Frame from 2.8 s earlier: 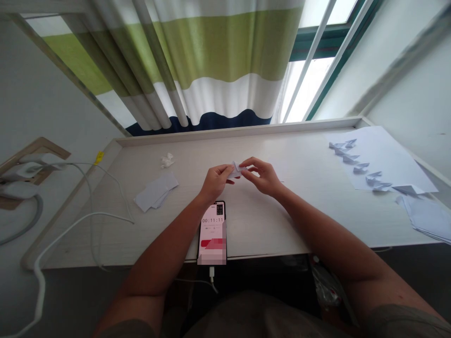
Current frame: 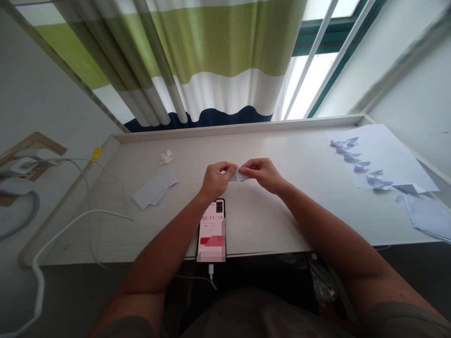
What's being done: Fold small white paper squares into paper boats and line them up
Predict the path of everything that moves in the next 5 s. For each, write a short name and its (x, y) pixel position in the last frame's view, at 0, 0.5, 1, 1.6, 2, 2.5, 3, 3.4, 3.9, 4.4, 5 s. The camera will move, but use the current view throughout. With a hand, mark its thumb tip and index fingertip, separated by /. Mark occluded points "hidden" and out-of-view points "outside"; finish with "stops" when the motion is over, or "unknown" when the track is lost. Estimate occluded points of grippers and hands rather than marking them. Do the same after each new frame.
small folded white paper: (237, 175) (238, 175) (237, 174) (239, 171) (240, 173) (238, 175) (233, 172) (238, 166) (240, 168) (245, 167) (237, 165)
left hand: (238, 166)/(238, 172) (238, 168)/(238, 171) (239, 166)/(237, 170) (239, 167)/(237, 175) (239, 168)/(238, 175) (240, 167)/(237, 173) (238, 166)/(233, 167) (243, 173)/(239, 170) (241, 167)/(232, 165) (244, 174)/(246, 169) (240, 165)/(236, 164)
right hand: (238, 170)/(240, 173) (238, 173)/(239, 175) (238, 171)/(238, 175) (240, 166)/(238, 171) (237, 167)/(239, 173) (235, 174)/(242, 171) (235, 180)/(233, 179) (238, 168)/(244, 170) (241, 165)/(242, 162) (243, 162)/(244, 161) (237, 170)/(236, 163)

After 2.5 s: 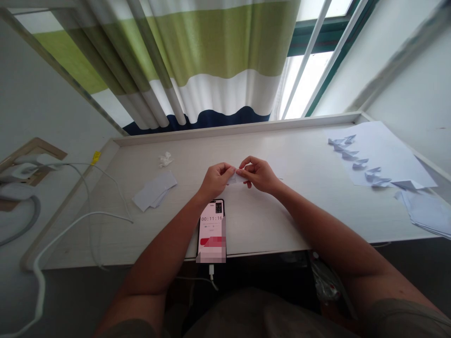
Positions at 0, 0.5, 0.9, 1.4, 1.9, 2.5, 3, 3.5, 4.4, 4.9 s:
small folded white paper: (236, 176) (231, 173) (236, 166) (238, 168) (243, 167) (235, 165) (236, 166) (241, 165) (241, 161) (235, 167)
left hand: (238, 168)/(235, 173) (236, 166)/(232, 167) (241, 173)/(238, 170) (239, 168)/(230, 166) (242, 174)/(244, 169) (238, 165)/(234, 164) stops
right hand: (234, 174)/(240, 171) (234, 180)/(232, 179) (236, 168)/(242, 171) (239, 166)/(240, 162) (241, 162)/(243, 161) (235, 170)/(235, 163) (237, 166)/(235, 167) (242, 160)/(241, 164) (240, 163)/(240, 158) (237, 169)/(233, 168)

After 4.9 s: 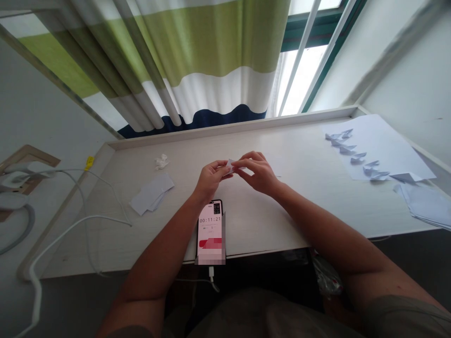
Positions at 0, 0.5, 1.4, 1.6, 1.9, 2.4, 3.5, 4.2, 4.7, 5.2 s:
small folded white paper: (231, 167) (233, 165) (233, 164) (234, 166) (235, 168) (234, 166) (236, 166) (235, 166) (236, 175) (240, 177)
left hand: (234, 165)/(232, 164) (235, 165)/(230, 163) (238, 169)/(229, 162) (238, 169)/(233, 167) (238, 169)/(235, 172) (236, 168)/(228, 168) (240, 173)/(239, 169) (239, 169)/(238, 163) (239, 174)/(241, 180) (245, 177)/(244, 180)
right hand: (234, 169)/(230, 168) (234, 170)/(232, 171) (233, 167)/(237, 167) (233, 169)/(238, 162) (232, 170)/(234, 172) (235, 166)/(242, 162) (232, 170)/(232, 163) (233, 164)/(235, 168) (232, 169)/(236, 170) (234, 167)/(236, 157)

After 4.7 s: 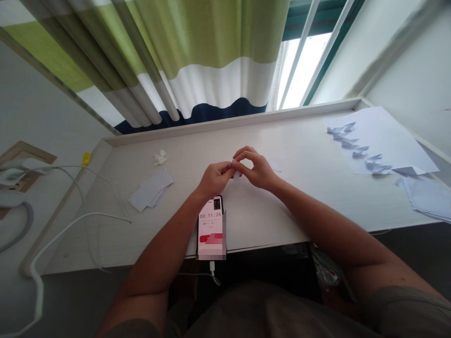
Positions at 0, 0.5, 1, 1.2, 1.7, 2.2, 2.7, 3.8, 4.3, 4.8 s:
small folded white paper: (236, 170) (240, 173) (239, 168) (241, 166) (242, 169) (234, 160) (234, 160) (235, 165) (235, 159) (234, 156)
left hand: (239, 169)/(241, 175) (245, 172)/(244, 175) (244, 171)/(243, 171) (246, 173)/(243, 173) (247, 174)/(245, 176) (240, 163)/(238, 164) (240, 166)/(240, 159) (231, 162)/(234, 160) (233, 158)/(231, 158) (239, 163)/(225, 152)
right hand: (231, 164)/(236, 165) (234, 162)/(235, 152) (234, 159)/(235, 160) (236, 157)/(239, 159) (234, 160)/(236, 163) (234, 155)/(243, 160) (231, 161)/(236, 163) (238, 164)/(239, 161) (240, 161)/(237, 163) (232, 158)/(241, 156)

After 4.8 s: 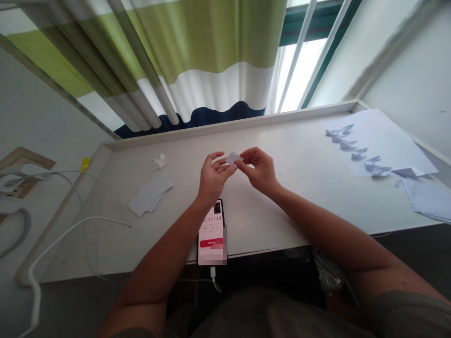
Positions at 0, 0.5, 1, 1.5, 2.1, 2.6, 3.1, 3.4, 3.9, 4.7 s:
left hand: (239, 167)/(224, 156) (241, 171)/(234, 167) (237, 166)/(233, 165) (234, 163)/(230, 162) (239, 165)/(234, 167) (234, 162)/(229, 167) (235, 164)/(232, 163) (233, 161)/(228, 163) (237, 165)/(231, 165) (233, 165)/(235, 166)
right hand: (232, 162)/(241, 159) (235, 160)/(236, 159) (231, 166)/(234, 161) (232, 170)/(231, 169) (233, 163)/(237, 163) (232, 164)/(236, 166) (232, 166)/(239, 163) (230, 167)/(233, 162) (234, 164)/(233, 166) (236, 163)/(235, 168)

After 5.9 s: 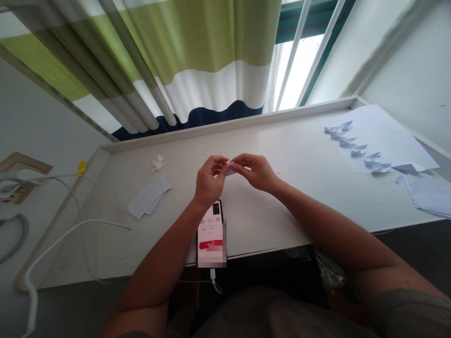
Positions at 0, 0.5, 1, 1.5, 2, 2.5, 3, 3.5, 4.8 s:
left hand: (233, 165)/(229, 162) (235, 165)/(226, 159) (238, 169)/(229, 155) (236, 166)/(232, 167) (239, 169)/(234, 166) (239, 169)/(234, 172) (239, 170)/(235, 172) (232, 164)/(228, 162) (234, 168)/(227, 162)

